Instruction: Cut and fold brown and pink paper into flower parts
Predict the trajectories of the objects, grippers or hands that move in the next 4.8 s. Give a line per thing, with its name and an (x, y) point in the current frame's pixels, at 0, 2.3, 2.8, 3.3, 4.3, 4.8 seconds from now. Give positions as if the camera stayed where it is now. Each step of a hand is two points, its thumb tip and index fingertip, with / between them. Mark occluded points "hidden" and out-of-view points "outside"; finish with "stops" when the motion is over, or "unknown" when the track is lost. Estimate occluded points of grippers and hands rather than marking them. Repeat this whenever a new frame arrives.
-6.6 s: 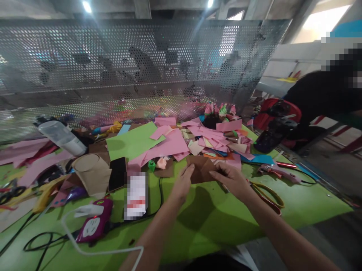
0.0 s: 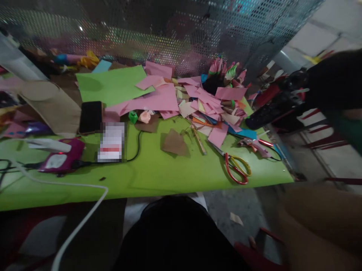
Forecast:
brown paper piece: (175, 143) (181, 147) (163, 134) (167, 135) (161, 135) (157, 135)
scissors with red and yellow handles: (231, 163) (231, 163) (231, 163) (231, 163) (231, 163) (234, 155)
thin brown paper offcut: (186, 132) hidden (182, 136) (190, 171) hidden hidden

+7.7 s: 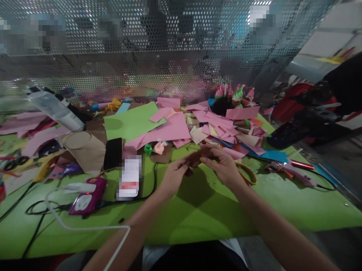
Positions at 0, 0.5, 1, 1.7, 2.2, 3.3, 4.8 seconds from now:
left hand: (193, 163)/(196, 157) (195, 162)/(199, 158) (199, 166)/(199, 160) (193, 164)/(195, 160) (192, 161)/(192, 168) (192, 161)/(189, 159) (192, 162)/(194, 156)
right hand: (201, 158)/(203, 161) (206, 153)/(209, 157) (206, 153)/(211, 158) (201, 156)/(204, 156) (202, 155)/(207, 155) (199, 161)/(205, 157) (198, 162)/(204, 165)

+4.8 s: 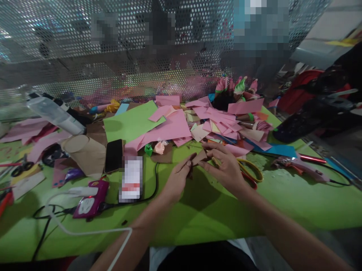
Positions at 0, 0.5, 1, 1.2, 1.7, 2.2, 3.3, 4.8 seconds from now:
left hand: (193, 161)/(196, 155) (199, 168)/(202, 158) (197, 166)/(202, 160) (197, 166)/(203, 164) (196, 164)/(203, 159) (196, 164)/(203, 164) (192, 162)/(191, 169) (195, 162)/(196, 170)
right hand: (200, 161)/(205, 164) (206, 155)/(211, 161) (206, 154)/(209, 160) (206, 153)/(207, 158) (210, 149)/(209, 154) (211, 149)/(211, 155) (209, 152)/(211, 156) (204, 159)/(205, 163)

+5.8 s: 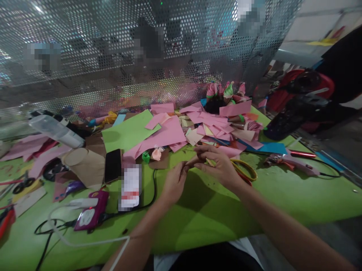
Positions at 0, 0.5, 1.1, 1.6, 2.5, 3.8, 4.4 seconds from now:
brown paper piece: (193, 161) (194, 163) (194, 161) (197, 157) (196, 159) (195, 165) (198, 169)
left hand: (188, 167)/(190, 169) (189, 167)/(192, 173) (188, 167)/(190, 177) (185, 164)/(189, 169) (187, 165)/(189, 172) (189, 168)/(189, 176) (189, 170)/(186, 179)
right hand: (195, 164)/(196, 165) (198, 160)/(197, 162) (199, 158)/(199, 159) (202, 154)/(203, 155) (201, 155)/(201, 158) (193, 166)/(198, 161) (192, 168)/(197, 164)

